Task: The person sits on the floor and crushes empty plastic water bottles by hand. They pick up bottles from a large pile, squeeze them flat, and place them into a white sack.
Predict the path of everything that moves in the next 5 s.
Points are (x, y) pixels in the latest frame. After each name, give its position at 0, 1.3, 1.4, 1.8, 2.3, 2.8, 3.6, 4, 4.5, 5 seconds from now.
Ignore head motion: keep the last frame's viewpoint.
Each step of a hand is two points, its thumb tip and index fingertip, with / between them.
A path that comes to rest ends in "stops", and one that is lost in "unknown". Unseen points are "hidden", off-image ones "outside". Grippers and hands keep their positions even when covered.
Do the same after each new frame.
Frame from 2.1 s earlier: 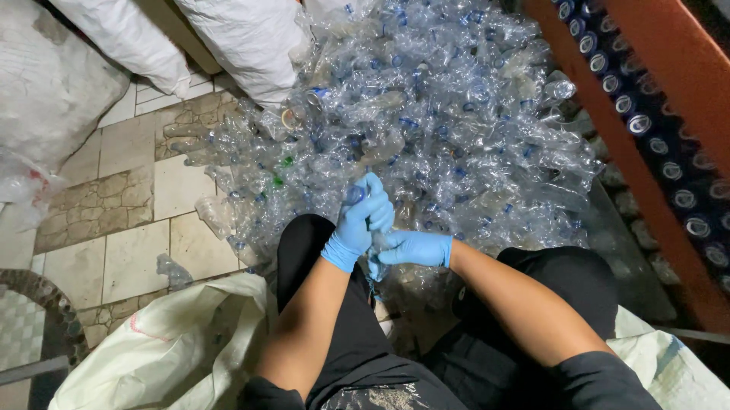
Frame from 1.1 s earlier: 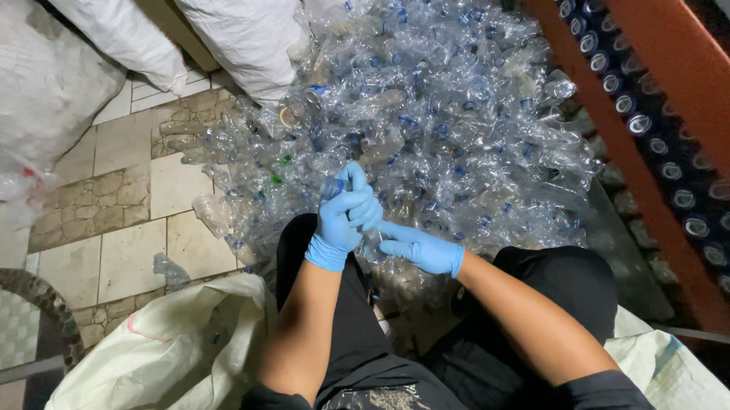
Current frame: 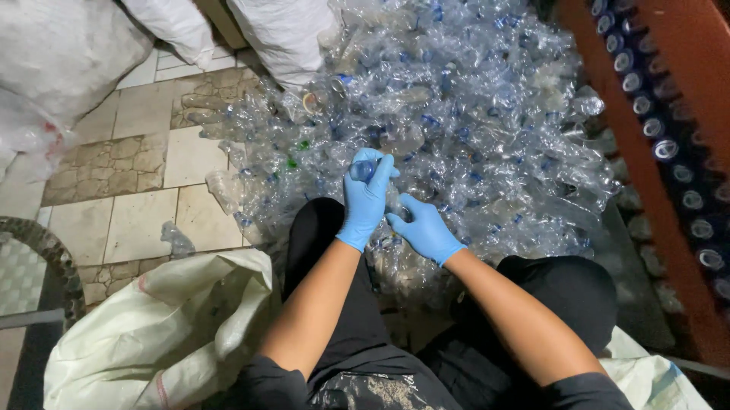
clear bottle with yellow neck ring: (400, 100) (400, 100) (400, 100) (400, 100) (400, 100) (440, 107) (427, 224) (424, 248) (428, 258) (431, 222)
left hand: (393, 157)/(385, 161) (157, 291)/(130, 280) (214, 236)/(203, 223) (398, 153)/(400, 142) (410, 155)/(424, 123) (422, 108)/(407, 102) (436, 261)/(411, 228) (430, 291)/(437, 273) (418, 290)/(431, 304) (411, 238)/(413, 222)
right hand: (393, 220)/(396, 213) (427, 209)/(426, 202) (442, 198)/(444, 191) (468, 188)/(470, 180) (446, 218)/(454, 213) (461, 190)/(468, 189) (420, 201)/(428, 193) (420, 245)/(418, 236) (420, 249)/(430, 236) (423, 195)/(432, 198)

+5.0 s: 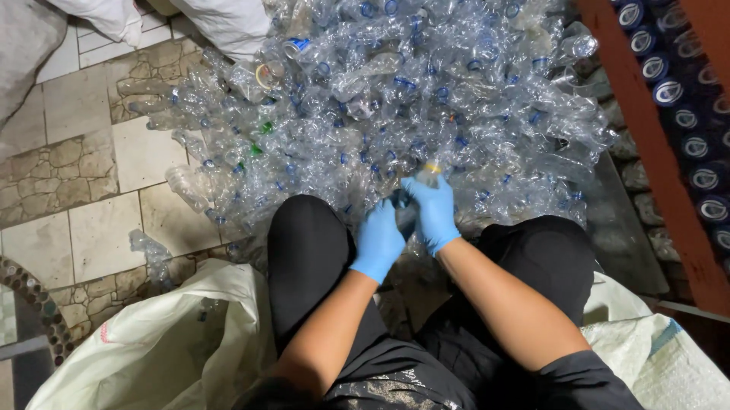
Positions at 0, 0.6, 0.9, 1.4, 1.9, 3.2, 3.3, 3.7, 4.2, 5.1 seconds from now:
clear bottle with yellow neck ring: (412, 205) (411, 246) (411, 255) (395, 200) (204, 267) (127, 348) (127, 345) (122, 354) hidden hidden
left hand: (392, 225)/(392, 206) (413, 297)/(418, 284) (412, 304)/(423, 286) (410, 235)/(388, 211) (228, 283)/(196, 262) (109, 388)/(85, 365) (109, 388)/(81, 367) (101, 394)/(75, 374) (108, 393)/(71, 374) (288, 211)/(278, 179)
right hand: (399, 179)/(410, 181) (409, 264)/(414, 245) (412, 282)/(417, 255) (400, 186)/(387, 172) (425, 169)/(394, 162) (431, 174)/(413, 168) (430, 170)/(417, 164) (419, 162)/(416, 162) (418, 179)/(408, 180) (411, 192)/(401, 187)

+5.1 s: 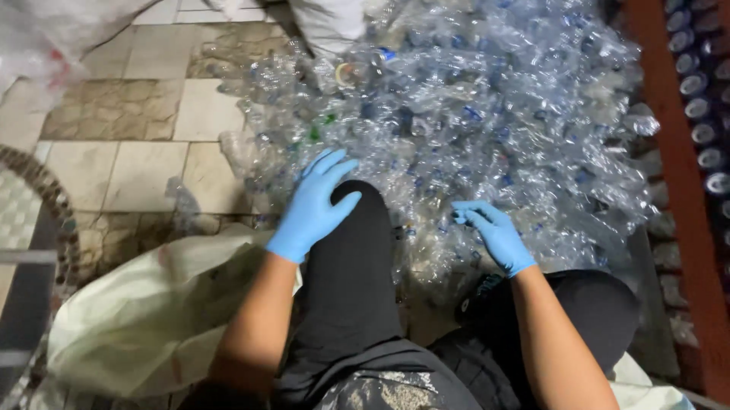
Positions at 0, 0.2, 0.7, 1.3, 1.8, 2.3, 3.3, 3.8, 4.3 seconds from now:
clear bottle with blue neck ring: (438, 97) (438, 97) (438, 97) (460, 103) (504, 203) (468, 217) (485, 219) (475, 213) (473, 209)
left hand: (356, 194)/(355, 164) (421, 175)/(416, 148) (426, 121)/(406, 80) (442, 118)/(434, 112) (482, 227)/(460, 212) (463, 253)/(456, 239) (479, 250)/(477, 244) (461, 239)/(470, 188) (441, 225)/(448, 208)
right hand: (464, 212)/(454, 205) (451, 231)/(448, 223) (438, 261)/(439, 252) (459, 229)/(467, 224) (525, 183)/(527, 161) (469, 200)/(480, 191) (484, 204)/(482, 194) (481, 183)/(494, 180) (485, 183)/(490, 181)

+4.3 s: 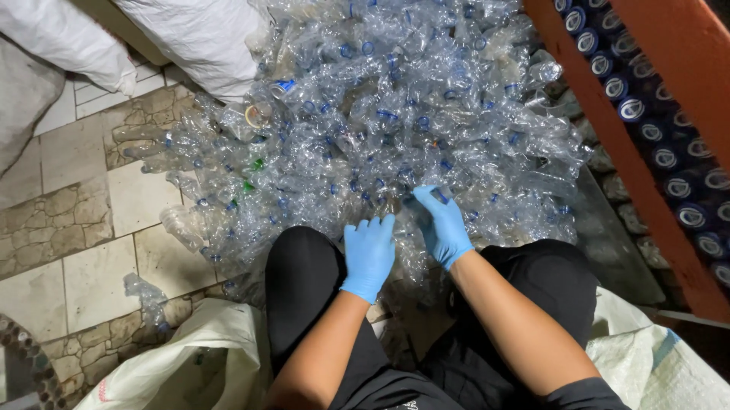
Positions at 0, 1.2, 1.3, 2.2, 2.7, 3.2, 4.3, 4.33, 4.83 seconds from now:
clear bottle with blue neck ring: (413, 216) (402, 217) (399, 219) (422, 255) (411, 242) (407, 231) (413, 248) (411, 244) (260, 281)
left hand: (390, 241)/(389, 224) (390, 233)/(383, 223) (388, 237)/(387, 233) (438, 281)/(418, 293) (434, 254)/(414, 287) (402, 249)/(390, 226) (431, 263)/(426, 283) (428, 258)/(424, 278) (290, 284)/(285, 267)
right hand: (410, 192)/(416, 186) (399, 204)/(407, 183) (395, 204)/(408, 187) (425, 267)/(426, 252) (398, 231)/(394, 221) (408, 203)/(415, 203) (400, 225)/(399, 218) (403, 216)/(397, 208) (423, 178)/(398, 180)

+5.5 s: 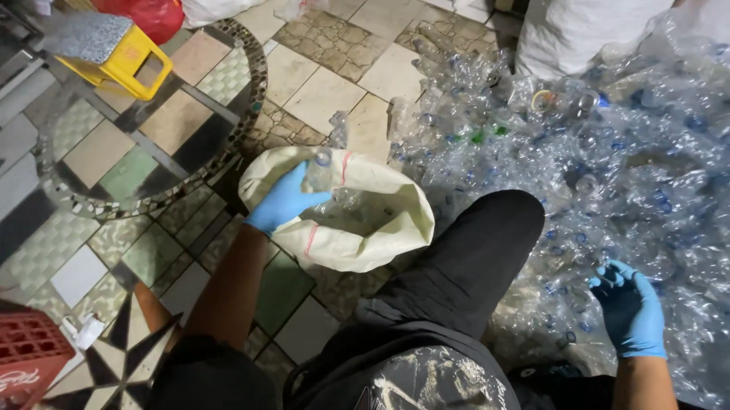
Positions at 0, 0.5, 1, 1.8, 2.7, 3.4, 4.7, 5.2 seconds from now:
clear bottle with blue neck ring: hidden hidden hidden (595, 228) (696, 288) (590, 287) (571, 298) (592, 268)
left hand: (330, 193)/(326, 170) (336, 165)/(330, 128) (556, 183)/(578, 148) (579, 263)/(594, 231) (676, 299)/(676, 292) (563, 312)/(574, 276) (548, 284)/(587, 284) (577, 248)/(576, 223)
right hand: (637, 273)/(615, 263) (629, 280)/(620, 274) (623, 281)/(613, 273) (527, 301)/(533, 308) outside (618, 272)/(623, 281) (561, 321)/(560, 296) (596, 302)/(596, 270)

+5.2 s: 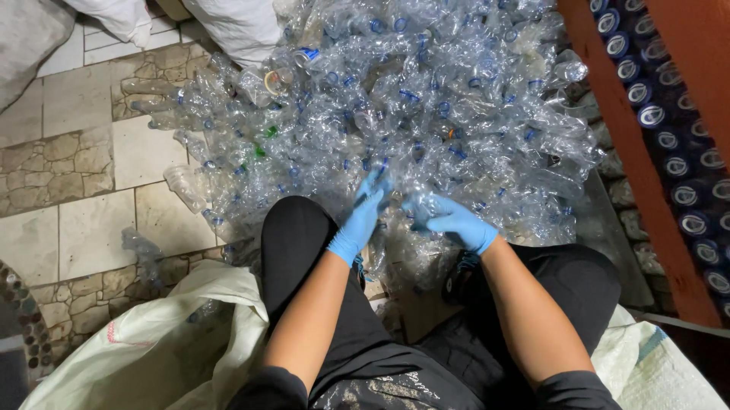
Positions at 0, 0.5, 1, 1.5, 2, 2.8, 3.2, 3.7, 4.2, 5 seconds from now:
clear bottle with blue neck ring: (405, 198) (390, 218) (382, 206) (371, 206) (383, 228) (389, 208) (385, 213) (380, 218) (386, 226) (390, 213)
left hand: (384, 193)/(371, 169) (365, 192)/(388, 186) (376, 172)/(374, 179) (355, 178)/(357, 181) (378, 206)/(390, 203) (402, 194)/(397, 192) (392, 196)/(389, 193) (384, 198)/(383, 193) (400, 210)/(405, 203) (405, 203)/(401, 198)
right hand: (424, 225)/(408, 198) (412, 240)/(386, 222) (381, 226)/(387, 201) (388, 214)/(380, 194) (403, 228)/(388, 252) (377, 220)/(383, 219) (383, 226)/(391, 222) (381, 224)/(371, 212) (409, 238)/(395, 227) (380, 240)/(387, 220)

